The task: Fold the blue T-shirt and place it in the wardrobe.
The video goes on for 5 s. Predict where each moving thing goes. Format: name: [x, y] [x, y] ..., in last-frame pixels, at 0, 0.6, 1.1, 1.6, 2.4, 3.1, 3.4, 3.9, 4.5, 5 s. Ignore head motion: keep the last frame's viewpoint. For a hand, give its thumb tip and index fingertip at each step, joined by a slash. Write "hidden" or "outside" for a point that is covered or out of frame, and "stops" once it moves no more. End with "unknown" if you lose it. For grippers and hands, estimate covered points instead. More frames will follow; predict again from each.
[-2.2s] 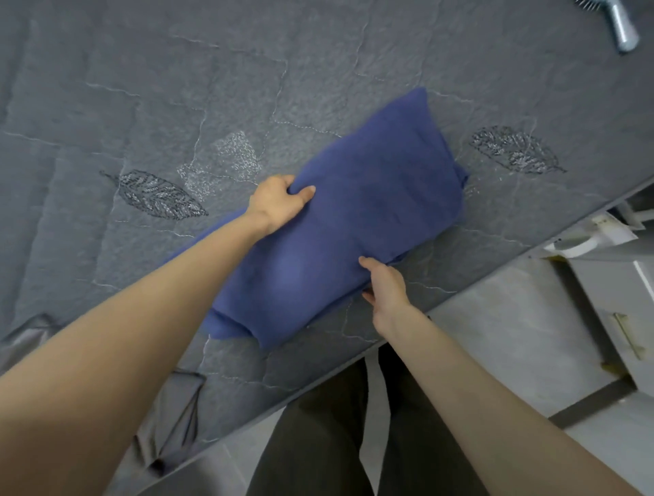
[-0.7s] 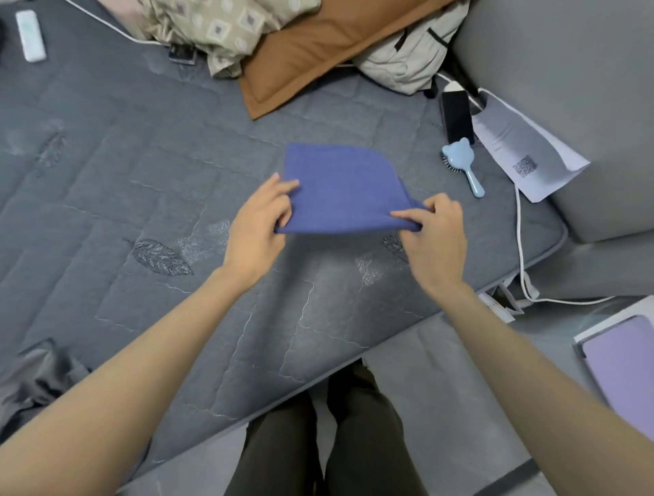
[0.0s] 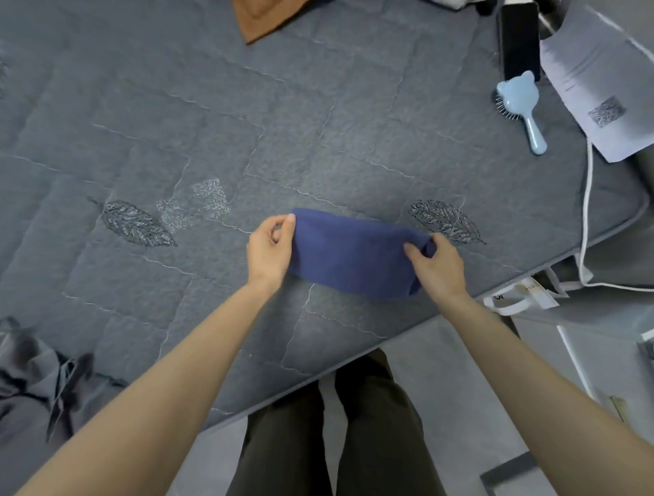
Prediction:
blue T-shirt: [356, 254] [357, 247] [356, 248] [287, 241] outside hidden hidden hidden hidden hidden
left hand: [291, 217]/[296, 218] [336, 247]/[335, 224] [329, 225]/[313, 232] [225, 231]/[232, 253] outside unknown
right hand: [406, 246]/[414, 246] [373, 251]/[395, 223] [370, 246]/[397, 238] [301, 225]/[318, 209] outside unknown

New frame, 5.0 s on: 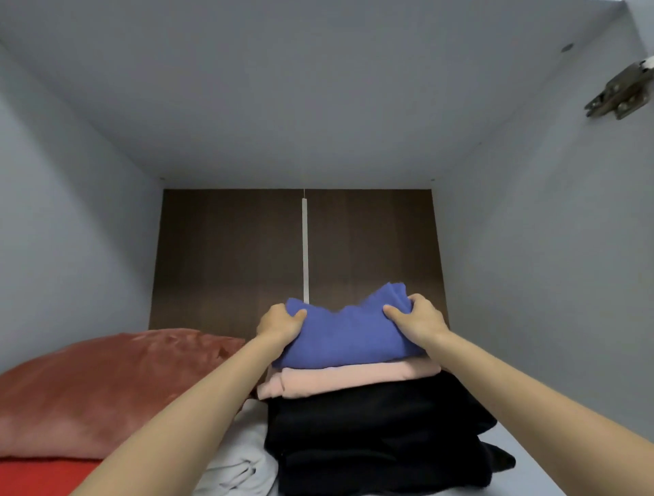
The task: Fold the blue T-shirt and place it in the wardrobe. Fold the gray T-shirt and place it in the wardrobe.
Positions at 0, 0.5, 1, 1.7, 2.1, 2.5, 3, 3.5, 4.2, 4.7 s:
blue T-shirt: [345, 333] [353, 355] [350, 359] [350, 359] [350, 359] hidden hidden hidden hidden hidden
left hand: [304, 311]/[290, 315] [335, 334]/[335, 333] [341, 322]/[340, 305] outside/[643, 394] unknown
right hand: [384, 305]/[399, 308] [364, 330]/[360, 328] [396, 318]/[389, 307] outside unknown

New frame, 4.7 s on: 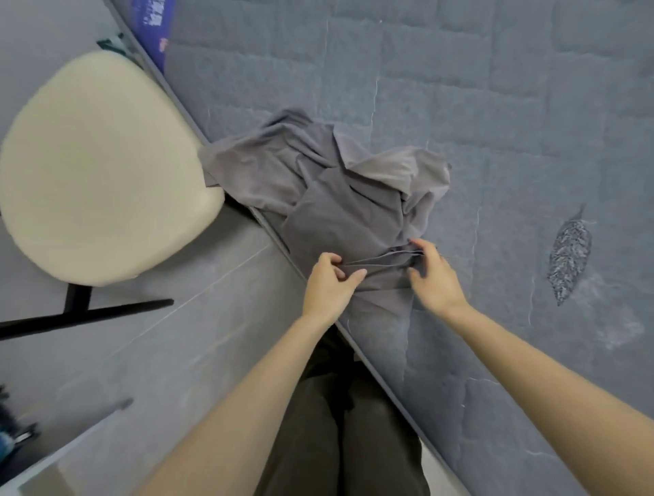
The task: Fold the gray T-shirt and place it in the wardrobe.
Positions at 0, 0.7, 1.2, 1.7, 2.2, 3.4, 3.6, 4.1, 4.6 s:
gray printed T-shirt: [337, 205] [374, 230] [456, 254] [420, 227] [388, 195] [459, 219] [442, 221] [446, 206] [553, 267]
left hand: [363, 269]/[345, 259] [463, 335]/[457, 333] [475, 335]/[478, 328] [306, 236]/[297, 224] [239, 178]/[208, 161] [361, 205]/[343, 213] [362, 200]/[351, 199] [373, 106]/[353, 84] [532, 209]/[515, 165]
right hand: [413, 270]/[408, 239] [543, 293]/[529, 276] [639, 395]/[619, 361] [440, 247]/[424, 234] [294, 139]/[310, 112] [432, 166]/[413, 149] [380, 147]/[355, 141] [417, 107]/[434, 104] outside

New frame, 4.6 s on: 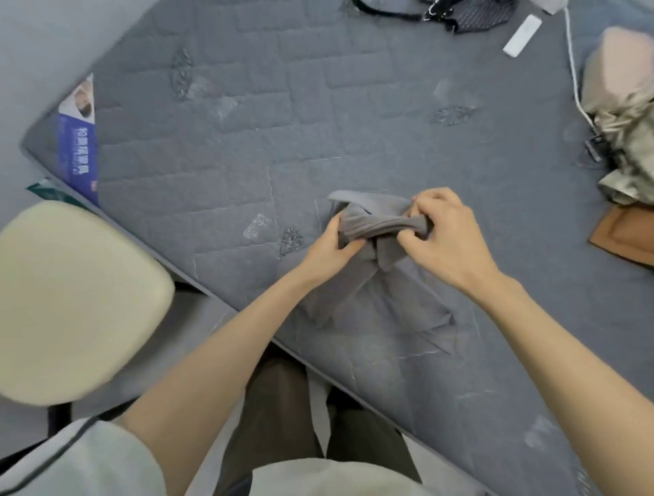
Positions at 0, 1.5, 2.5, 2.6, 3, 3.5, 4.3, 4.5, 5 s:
gray printed T-shirt: [378, 271] [445, 367] [391, 301] [387, 288] [386, 292] [403, 301] [201, 28] outside [300, 90]
left hand: [361, 240]/[350, 215] [329, 362]/[333, 348] [255, 303]/[261, 288] [287, 311]/[279, 273] [350, 341]/[323, 281] [325, 302]/[321, 301] outside unknown
right hand: [405, 232]/[415, 233] [513, 444]/[543, 439] [488, 277]/[467, 273] [472, 254]/[448, 256] [493, 292]/[477, 294] [496, 337]/[498, 333] outside outside [440, 72]/[455, 68]

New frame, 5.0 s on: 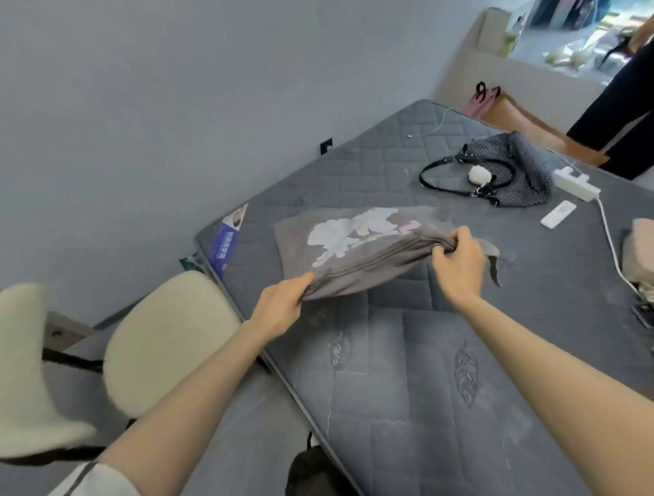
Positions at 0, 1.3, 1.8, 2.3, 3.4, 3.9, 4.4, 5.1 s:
gray printed T-shirt: [363, 245] [385, 332] [381, 335] [375, 336] [380, 333] [375, 336] [374, 328] [374, 328]
left hand: [295, 298]/[308, 281] [320, 404]/[312, 391] [300, 395]/[298, 397] [265, 391]/[266, 375] [314, 367]/[314, 365] [316, 365]/[319, 355] [332, 404]/[338, 378] [460, 368]/[463, 353]
right hand: [440, 248]/[446, 248] [360, 425]/[353, 414] [329, 426]/[327, 411] [281, 448]/[292, 414] [323, 444]/[332, 445] [327, 433]/[337, 450] [374, 424]/[379, 421] [514, 431]/[523, 438]

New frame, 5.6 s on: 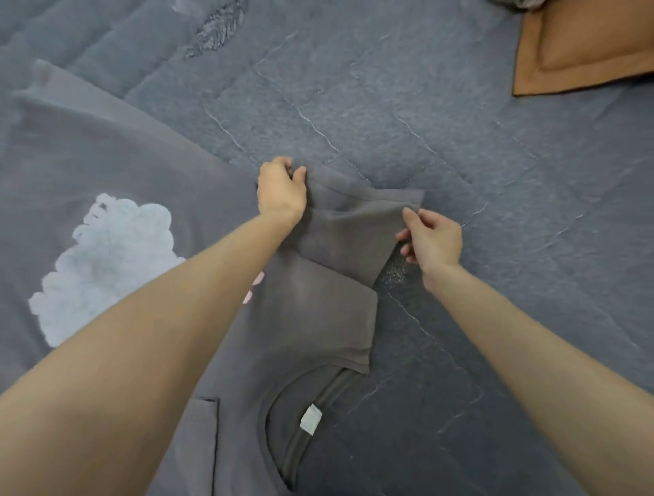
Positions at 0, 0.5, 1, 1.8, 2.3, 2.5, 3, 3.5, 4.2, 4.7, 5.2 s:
gray printed T-shirt: [143, 256] [133, 281] [93, 311] [114, 313] [131, 317] [128, 318] [132, 348] [196, 434] [147, 349] [149, 331] [147, 332]
left hand: [301, 168]/[296, 169] [211, 186]/[222, 176] [196, 334]/[208, 296] [291, 366]/[276, 326] [290, 473]/[234, 428] [245, 459]/[196, 438] outside/[229, 454] outside outside/[27, 461] [224, 437]/[177, 413] [246, 443]/[186, 409]
right hand: [407, 211]/[401, 221] [337, 226]/[344, 242] [288, 346]/[286, 322] [394, 298]/[371, 281] [298, 344]/[343, 307] [306, 317]/[333, 302] [330, 347]/[342, 341] [408, 455]/[430, 432] [207, 294]/[222, 289] [252, 340]/[235, 310] [307, 288]/[313, 276]

